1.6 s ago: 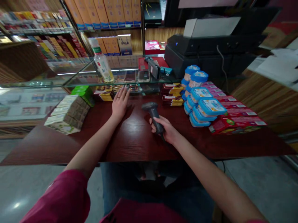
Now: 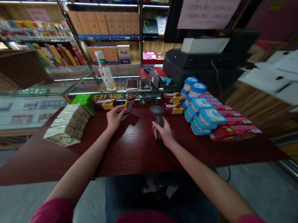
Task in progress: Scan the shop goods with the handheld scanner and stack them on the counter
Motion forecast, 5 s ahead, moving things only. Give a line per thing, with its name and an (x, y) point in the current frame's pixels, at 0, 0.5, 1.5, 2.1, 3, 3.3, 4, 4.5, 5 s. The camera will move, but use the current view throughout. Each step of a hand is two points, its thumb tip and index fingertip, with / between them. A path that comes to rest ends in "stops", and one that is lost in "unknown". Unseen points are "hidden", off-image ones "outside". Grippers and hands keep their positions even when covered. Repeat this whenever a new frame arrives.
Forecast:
gray handheld barcode scanner: (158, 116) (191, 131) (126, 115) (124, 115) (183, 129) (190, 132) (143, 119) (134, 117) (135, 118)
brown and yellow snack packet: (129, 106) (181, 107) (168, 106) (168, 106) hidden hidden hidden hidden hidden
brown and yellow snack packet: (106, 102) (106, 102) (106, 102) (110, 101) (173, 106) (177, 105) (173, 104) stops
brown and yellow snack packet: hidden hidden hidden hidden (110, 103) (110, 103) (110, 103) (121, 103) (122, 105)
left hand: (128, 109)/(127, 106) (172, 109)/(177, 106) (103, 107)/(107, 102) (110, 104)/(110, 103) (163, 109)/(168, 105) (172, 109)/(177, 105) (105, 110)/(106, 99) (117, 107)/(117, 105) (119, 108)/(119, 106)
right hand: (152, 121)/(158, 120) (187, 133)/(188, 133) (123, 119)/(122, 115) (119, 125)/(121, 118) (178, 131)/(177, 127) (185, 133)/(182, 129) (141, 122)/(138, 121) (130, 125)/(131, 122) (130, 126)/(131, 123)

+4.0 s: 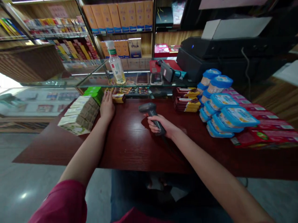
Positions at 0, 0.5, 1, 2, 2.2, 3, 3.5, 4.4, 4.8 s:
gray handheld barcode scanner: (152, 115) (143, 112) (143, 112) (208, 130) (207, 128) (139, 109) (135, 109) (184, 119) (206, 130)
brown and yellow snack packet: (118, 97) (129, 96) (130, 99) (188, 99) (188, 100) (188, 100) (188, 100) (188, 100) hidden
brown and yellow snack packet: hidden hidden hidden (119, 98) (119, 98) (119, 98) (120, 97) (156, 90) (192, 98)
left hand: (114, 103)/(115, 92) (125, 100)/(125, 99) (127, 102)/(127, 100) (181, 105)/(191, 100) (179, 107)/(190, 98) (115, 102)/(119, 97) (119, 98)/(121, 99) (153, 97)/(153, 92) (188, 102)/(194, 100)
right hand: (149, 118)/(147, 116) (138, 120)/(139, 117) (138, 121)/(139, 118) (203, 132)/(198, 126) (200, 130)/(196, 126) (134, 111)/(133, 109) (129, 116)/(131, 114) (177, 119)/(176, 117) (198, 129)/(196, 125)

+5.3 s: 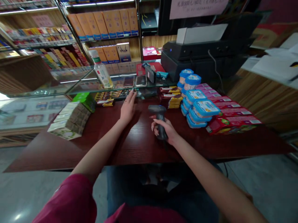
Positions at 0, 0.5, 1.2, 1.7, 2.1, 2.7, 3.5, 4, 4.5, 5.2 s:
gray handheld barcode scanner: (159, 116) (126, 110) (123, 111) (133, 108) (173, 118) (178, 121) (129, 112) (129, 113) (128, 113) (137, 111)
brown and yellow snack packet: (106, 102) (106, 102) (113, 99) (115, 100) (157, 96) (173, 96) stops
brown and yellow snack packet: hidden hidden hidden hidden (106, 103) (106, 103) (106, 103) (113, 104) (113, 101) (118, 101)
left hand: (134, 104)/(137, 92) (103, 107)/(108, 101) (113, 102)/(114, 102) (114, 103)/(114, 101) (149, 101)/(152, 97) (165, 102)/(174, 97) (107, 107)/(109, 103) (112, 107)/(113, 105) (114, 104)/(116, 104) (117, 107)/(119, 104)
right hand: (154, 119)/(153, 118) (122, 112)/(120, 112) (118, 116)/(121, 116) (127, 113)/(130, 111) (166, 118)/(167, 116) (172, 120)/(172, 118) (125, 116)/(124, 115) (125, 117)/(125, 116) (124, 119)/(124, 116) (130, 117)/(133, 114)

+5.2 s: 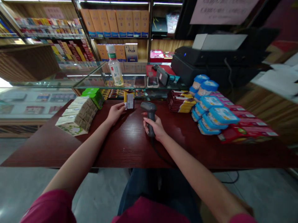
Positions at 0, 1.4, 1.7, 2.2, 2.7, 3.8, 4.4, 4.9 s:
gray handheld barcode scanner: (150, 113) (151, 126) (126, 134) (143, 125) (163, 113) (154, 122) (154, 122) (175, 111)
brown and yellow snack packet: (129, 100) (185, 99) stops
white and green drink carton: (70, 126) (70, 126) (70, 126) (99, 126) (132, 102) (138, 106) (135, 105) (139, 105)
left hand: (128, 106)/(128, 104) (108, 112)/(108, 97) (78, 126)/(50, 115) (104, 127)/(92, 121) (137, 103)/(126, 98) (140, 108)/(137, 102) (137, 103)/(136, 102) (135, 107)/(136, 104)
right hand: (144, 118)/(145, 115) (147, 134)/(146, 130) (123, 140)/(120, 138) (139, 131)/(137, 128) (157, 118)/(156, 115) (149, 130)/(149, 126) (149, 130)/(149, 126) (168, 114)/(169, 111)

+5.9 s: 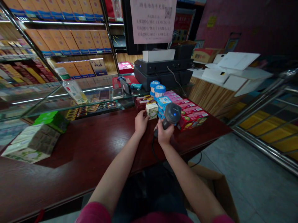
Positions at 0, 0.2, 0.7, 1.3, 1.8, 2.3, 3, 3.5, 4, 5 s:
gray handheld barcode scanner: (171, 116) (169, 115) (112, 129) (105, 130) (113, 124) (106, 132) (107, 131) (115, 123) (134, 123) (177, 122)
white and green drink carton: (24, 153) (24, 153) (21, 147) (71, 136) (94, 118) (92, 121) (94, 121) (91, 123) (135, 121) (155, 115)
left hand: (149, 117)/(148, 111) (147, 117)/(146, 115) (59, 140)/(41, 134) (79, 139)/(59, 139) (92, 117)/(86, 117) (95, 126)/(95, 119) (95, 122)/(95, 117) (92, 127)/(93, 119) (135, 126)/(134, 120) (157, 121)/(152, 117)
right hand: (156, 119)/(156, 117) (152, 120)/(153, 118) (107, 136)/(110, 131) (99, 136)/(103, 132) (106, 128)/(110, 126) (101, 138)/(104, 136) (101, 137)/(106, 135) (109, 127)/(112, 125) unknown

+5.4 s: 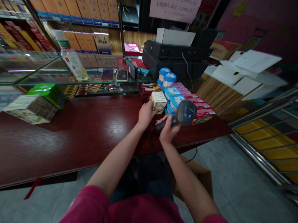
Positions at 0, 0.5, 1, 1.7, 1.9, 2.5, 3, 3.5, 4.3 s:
gray handheld barcode scanner: (184, 115) (143, 112) (108, 110) (125, 97) (122, 101) (118, 105) (108, 112) (114, 108) (168, 104)
white and green drink carton: (25, 110) (25, 110) (28, 115) (97, 98) (98, 100) (103, 103) (96, 99) (93, 101) (132, 111)
left hand: (158, 110)/(154, 108) (87, 109)/(81, 105) (44, 118)/(20, 117) (99, 99)/(91, 98) (95, 101)/(93, 100) (105, 105)/(103, 98) (95, 96)/(97, 99) (90, 101)/(91, 97) (130, 115)/(126, 110)

